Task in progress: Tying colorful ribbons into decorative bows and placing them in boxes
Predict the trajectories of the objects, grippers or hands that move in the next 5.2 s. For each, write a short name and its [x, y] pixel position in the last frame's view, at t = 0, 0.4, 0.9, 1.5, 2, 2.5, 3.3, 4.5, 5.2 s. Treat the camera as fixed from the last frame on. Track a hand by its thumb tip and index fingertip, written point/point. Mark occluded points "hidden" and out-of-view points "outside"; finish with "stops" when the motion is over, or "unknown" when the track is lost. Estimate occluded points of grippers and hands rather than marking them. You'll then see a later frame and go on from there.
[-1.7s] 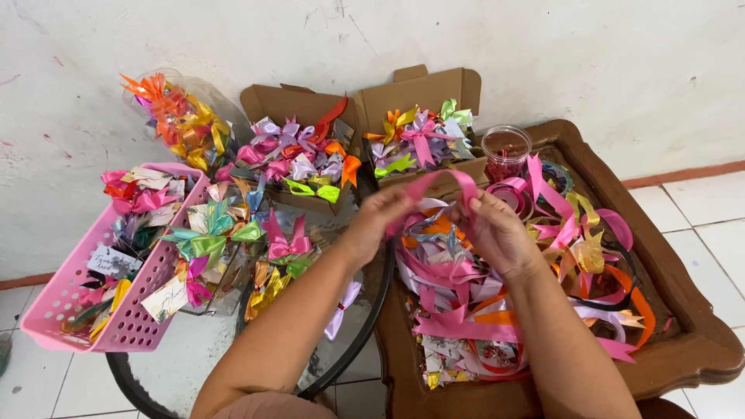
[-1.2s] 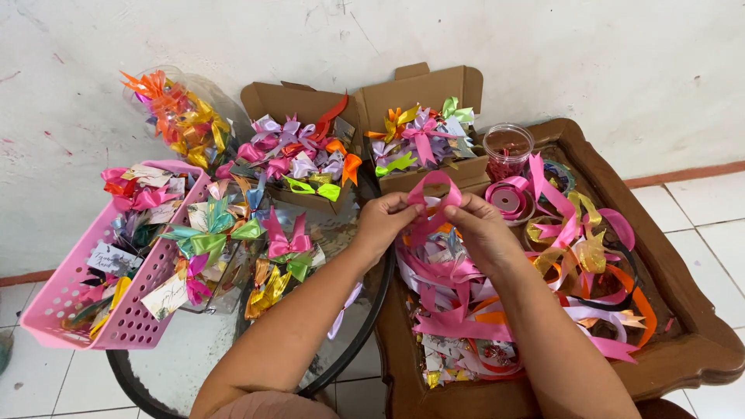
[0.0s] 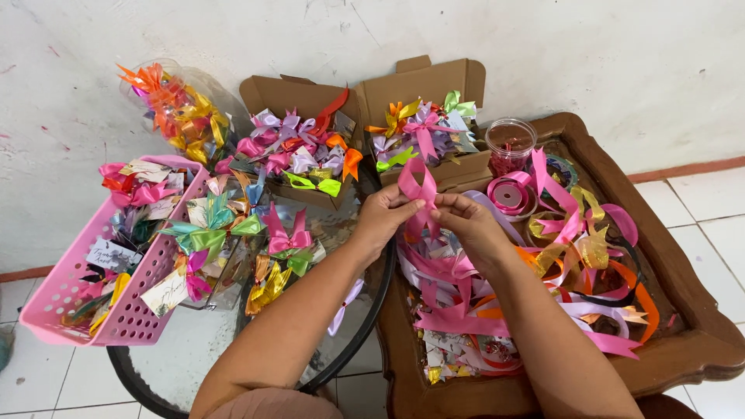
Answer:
long loose pink ribbon: [560, 196] [560, 196] [560, 196] [560, 196] [560, 196] [560, 196] [560, 196] [560, 196] [543, 175]
gold glitter ribbon: [589, 235] [589, 235] [589, 235] [589, 235] [589, 235] [589, 235] [589, 235] [589, 235] [608, 248]
left hand: [426, 202]/[422, 187] [426, 209]/[424, 195] [427, 212]/[427, 204] [425, 205]/[421, 196] [427, 209]/[424, 204] stops
right hand: [428, 215]/[430, 197] [431, 214]/[432, 203] [429, 213]/[431, 212] [490, 188]/[492, 180] [427, 215]/[430, 215] [473, 191]/[475, 189] [487, 228]/[490, 227] [496, 237]/[485, 234] [530, 207]/[565, 189]

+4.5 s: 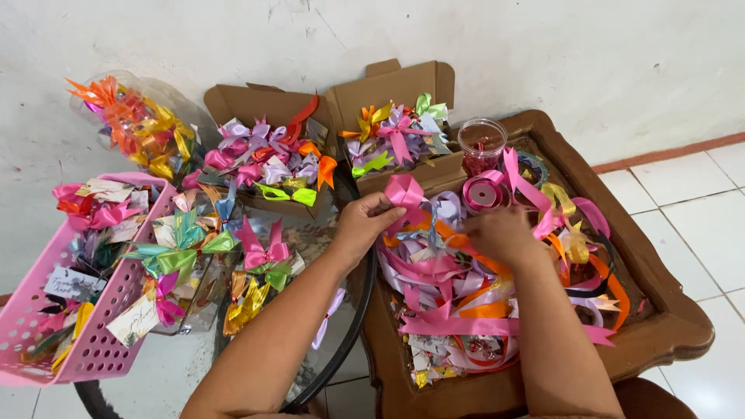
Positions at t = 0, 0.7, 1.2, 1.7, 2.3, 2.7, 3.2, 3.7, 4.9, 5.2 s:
long loose pink ribbon: [533, 194] [515, 173] [509, 172] [507, 167] [504, 168] [503, 184] [534, 210] stops
gold glitter ribbon: [570, 230] [580, 240] [578, 238] [589, 247] stops
right hand: [474, 236]/[464, 233] [505, 204]/[536, 185] [497, 197]/[512, 200] [509, 192]/[520, 172] [513, 192]/[518, 172] [514, 175]/[538, 198] [511, 145]/[510, 142] [503, 152]/[505, 149] [444, 214]/[441, 209] [439, 206]/[441, 198]

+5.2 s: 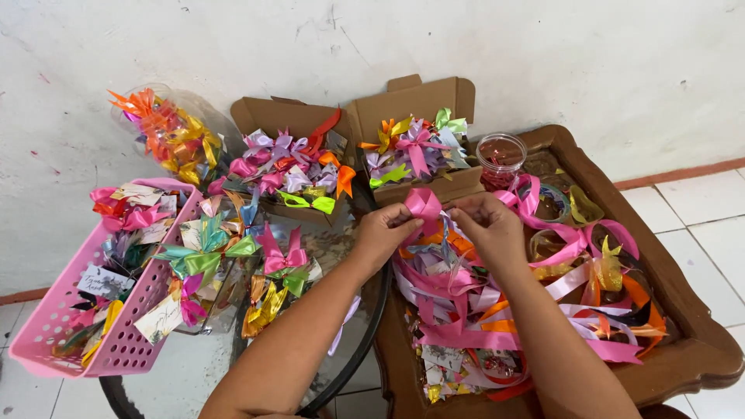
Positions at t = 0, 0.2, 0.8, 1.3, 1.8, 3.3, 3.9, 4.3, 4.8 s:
pink satin ribbon for a bow: [424, 209] [430, 211] [442, 217] [443, 229] [441, 221] [443, 235] [428, 234] [431, 231] [437, 231]
left hand: [424, 224]/[419, 224] [430, 231]/[426, 228] [429, 238]/[428, 233] [432, 244]/[429, 239] [431, 236]/[429, 231] [430, 243]/[431, 237] [437, 239]/[433, 235] [443, 249]/[436, 234] [438, 231]/[432, 230]
right hand: [454, 217]/[457, 209] [450, 214]/[452, 206] [471, 212]/[470, 207] [453, 216]/[448, 213] [455, 214]/[455, 202] [450, 231]/[449, 232] [439, 238]/[436, 230] [440, 236]/[440, 221] [478, 216]/[482, 206]

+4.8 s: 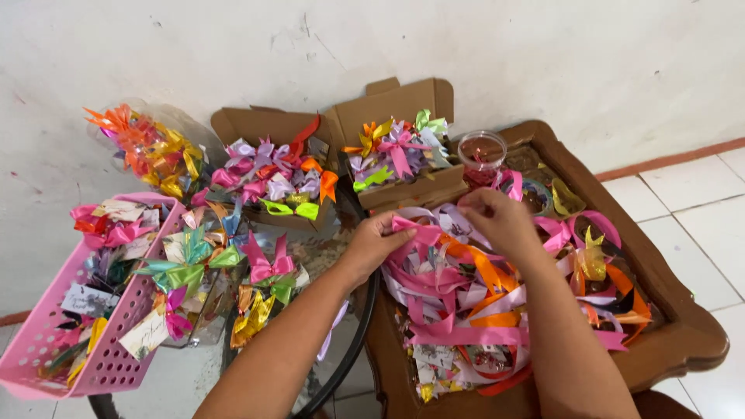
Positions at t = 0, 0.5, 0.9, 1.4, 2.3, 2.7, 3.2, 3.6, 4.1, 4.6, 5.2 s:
pink satin ribbon for a bow: [419, 233] [417, 232] [419, 234] [413, 229] [414, 226] [414, 229] [412, 225] [405, 219] stops
left hand: [420, 233]/[414, 233] [421, 231]/[414, 230] [420, 235]/[415, 233] [408, 233]/[412, 228] [407, 235]/[412, 234] [406, 234]/[413, 232] [407, 232]/[409, 214] [397, 222]/[401, 211] [394, 220]/[393, 210] [392, 215]/[387, 207] [396, 218]/[394, 209]
right hand: [460, 216]/[463, 205] [465, 236]/[462, 225] [457, 229]/[457, 226] [432, 218]/[425, 231] [430, 222]/[428, 236] [434, 223]/[430, 236] [430, 219]/[427, 235] [411, 230]/[409, 239] [399, 234]/[401, 239] [399, 232]/[399, 233] [401, 229]/[404, 227]

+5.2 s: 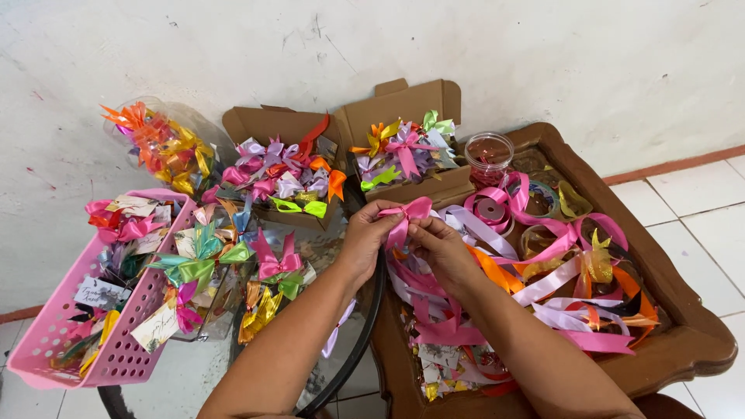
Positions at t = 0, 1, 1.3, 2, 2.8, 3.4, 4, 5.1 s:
pink satin ribbon for a bow: [406, 215] [408, 217] [414, 225] [422, 239] [419, 231] [418, 227] stops
left hand: [403, 215]/[401, 207] [406, 212]/[401, 209] [412, 222]/[407, 216] [418, 239]/[414, 232] [421, 235]/[422, 222] [416, 234]/[418, 223] [417, 227]/[416, 225] [421, 227]/[417, 222]
right hand: [407, 227]/[410, 225] [407, 226]/[409, 225] [408, 233]/[414, 231] [425, 237]/[425, 232] [432, 217]/[424, 215] [416, 234]/[417, 217] [414, 235]/[415, 219] [416, 226]/[417, 223]

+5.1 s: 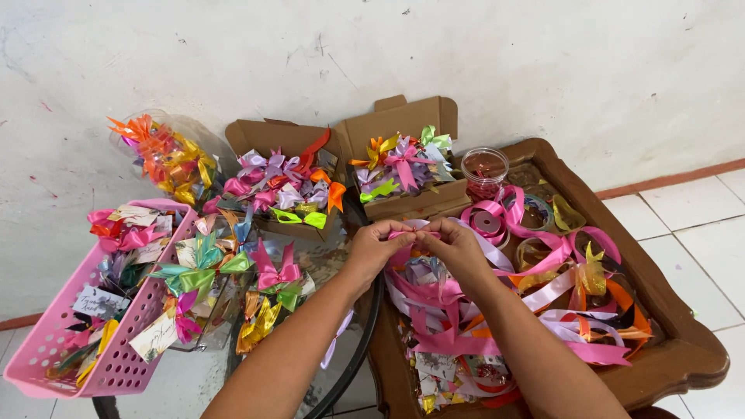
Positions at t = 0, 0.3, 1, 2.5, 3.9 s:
left hand: [419, 237]/[415, 233] [412, 232]/[409, 226] [409, 226]/[406, 221] [400, 221]/[397, 218] [406, 223]/[404, 218]
right hand: [414, 236]/[415, 234] [411, 242]/[416, 241] [402, 253]/[406, 249] [401, 251]/[403, 245] [421, 222]/[415, 227]

